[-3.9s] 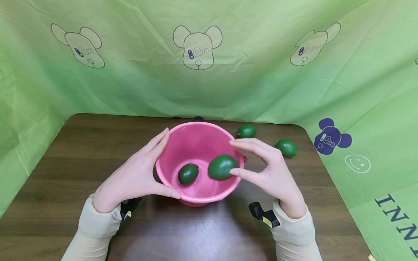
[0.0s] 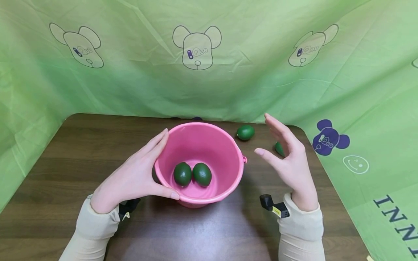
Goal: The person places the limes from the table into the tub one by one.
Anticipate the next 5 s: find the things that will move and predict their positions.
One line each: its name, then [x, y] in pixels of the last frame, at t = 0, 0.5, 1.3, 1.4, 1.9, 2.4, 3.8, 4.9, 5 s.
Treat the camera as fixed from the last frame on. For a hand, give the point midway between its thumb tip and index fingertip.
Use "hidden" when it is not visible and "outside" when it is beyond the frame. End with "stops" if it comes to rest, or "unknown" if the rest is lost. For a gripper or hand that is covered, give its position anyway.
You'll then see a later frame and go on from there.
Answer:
right hand: [273, 135] [276, 130] [277, 126] [277, 126] [275, 126] [272, 126] [273, 119] [266, 119] [267, 120]

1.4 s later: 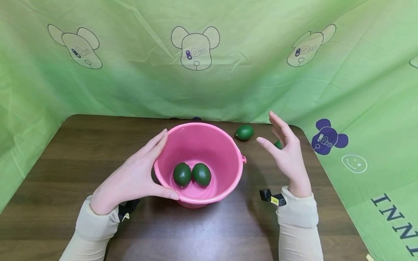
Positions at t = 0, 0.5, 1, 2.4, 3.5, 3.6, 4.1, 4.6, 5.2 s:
right hand: [276, 126] [273, 126] [271, 126] [271, 119] [265, 119] [266, 120] [263, 125] [258, 127] [256, 128]

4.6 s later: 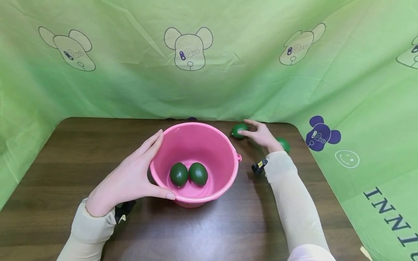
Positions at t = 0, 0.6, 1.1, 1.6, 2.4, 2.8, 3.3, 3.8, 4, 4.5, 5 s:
green lime: [240, 131] [239, 131] [239, 131] [238, 130] [239, 125] [240, 125] [240, 124] [239, 119] [238, 118] [239, 115] [239, 114]
right hand: [253, 126] [251, 127] [250, 128] [249, 126] [250, 122] [251, 121] [251, 120] [250, 116] [249, 115] stops

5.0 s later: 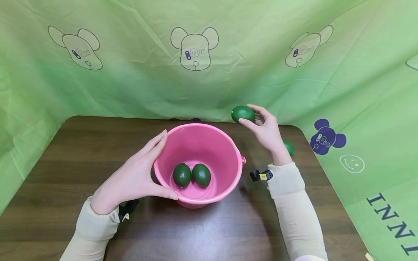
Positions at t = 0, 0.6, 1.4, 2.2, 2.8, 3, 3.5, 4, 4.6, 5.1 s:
green lime: [243, 115] [241, 113] [235, 112] [233, 118] [232, 121] [231, 123] [230, 129] [226, 137] [218, 148] [212, 155]
right hand: [255, 113] [253, 111] [248, 112] [246, 117] [245, 121] [244, 123] [242, 129] [239, 137] [230, 148] [224, 156]

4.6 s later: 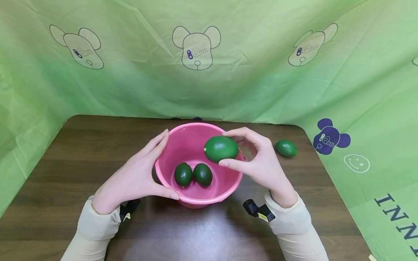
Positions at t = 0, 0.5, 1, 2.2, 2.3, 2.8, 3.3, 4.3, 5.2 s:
green lime: [221, 149] [215, 157] [211, 161] [193, 190] stops
right hand: [233, 149] [227, 157] [222, 161] [224, 157] [225, 157] [229, 152] [237, 143] [253, 130] [268, 122]

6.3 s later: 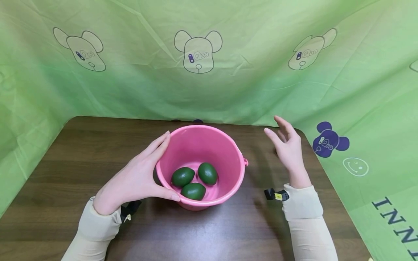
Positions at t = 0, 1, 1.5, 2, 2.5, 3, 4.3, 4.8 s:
right hand: [282, 122] [296, 126] [298, 130] [299, 134] [294, 140] [293, 143] [293, 140] [291, 139]

